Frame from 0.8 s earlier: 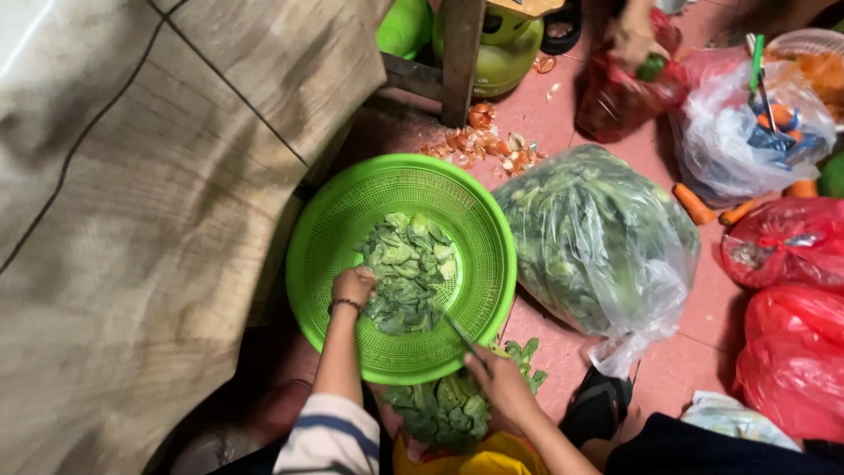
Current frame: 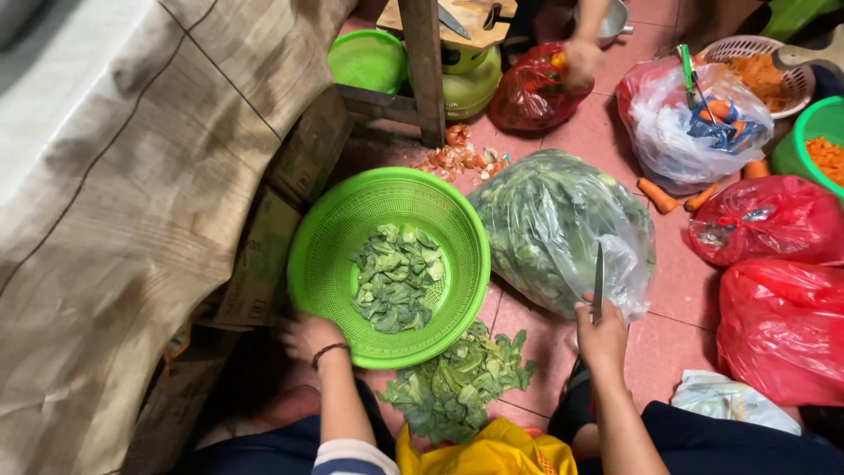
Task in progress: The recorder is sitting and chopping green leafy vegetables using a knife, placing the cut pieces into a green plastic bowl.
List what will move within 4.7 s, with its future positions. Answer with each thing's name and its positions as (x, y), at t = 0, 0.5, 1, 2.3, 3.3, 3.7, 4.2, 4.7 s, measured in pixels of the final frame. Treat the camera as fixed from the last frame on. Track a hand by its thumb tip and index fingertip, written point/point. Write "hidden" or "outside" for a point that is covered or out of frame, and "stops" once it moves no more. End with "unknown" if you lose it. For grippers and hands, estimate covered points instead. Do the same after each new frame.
green plastic colander: (389, 267) (388, 285) (387, 289) (387, 256) (395, 236) stops
red-handled knife: (597, 297) (600, 295) (626, 234) (505, 298) (555, 333) (504, 393) hidden hidden
clear plastic bag of leafy greens: (563, 235) (563, 235) (563, 235) (559, 244) (554, 250) stops
small leafy green vegetable head: hidden hidden hidden hidden (550, 279) (470, 361) (460, 366) (463, 364)
left hand: (310, 317)/(296, 315) (370, 278)/(361, 276) (363, 286)/(363, 283) (360, 338)/(357, 333) (420, 343)/(412, 331) (461, 359)/(464, 339) (462, 367)/(453, 341) (466, 374)/(457, 361)
right hand: (580, 304)/(588, 294) (580, 302)/(587, 290) (603, 235)/(631, 213) (500, 284)/(505, 283) (548, 283)/(554, 287) (495, 368)/(489, 380) (482, 362)/(471, 340) (472, 367)/(466, 348)

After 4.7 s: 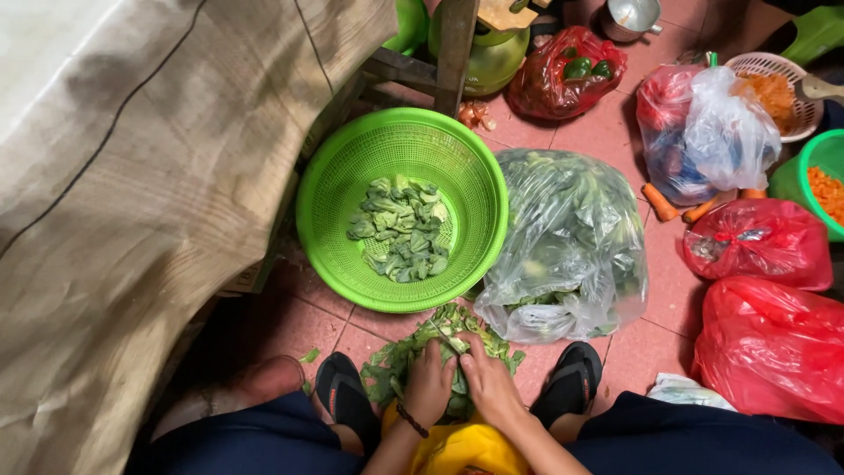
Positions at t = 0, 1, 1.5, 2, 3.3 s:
left hand: (453, 359)/(444, 345) (448, 344)/(456, 332) (434, 334)/(451, 332) (452, 358)/(452, 335) (444, 347)/(455, 343)
right hand: (464, 355)/(459, 334) (460, 356)/(466, 338) (478, 341)/(468, 341) (463, 351)/(473, 339) (469, 351)/(467, 352)

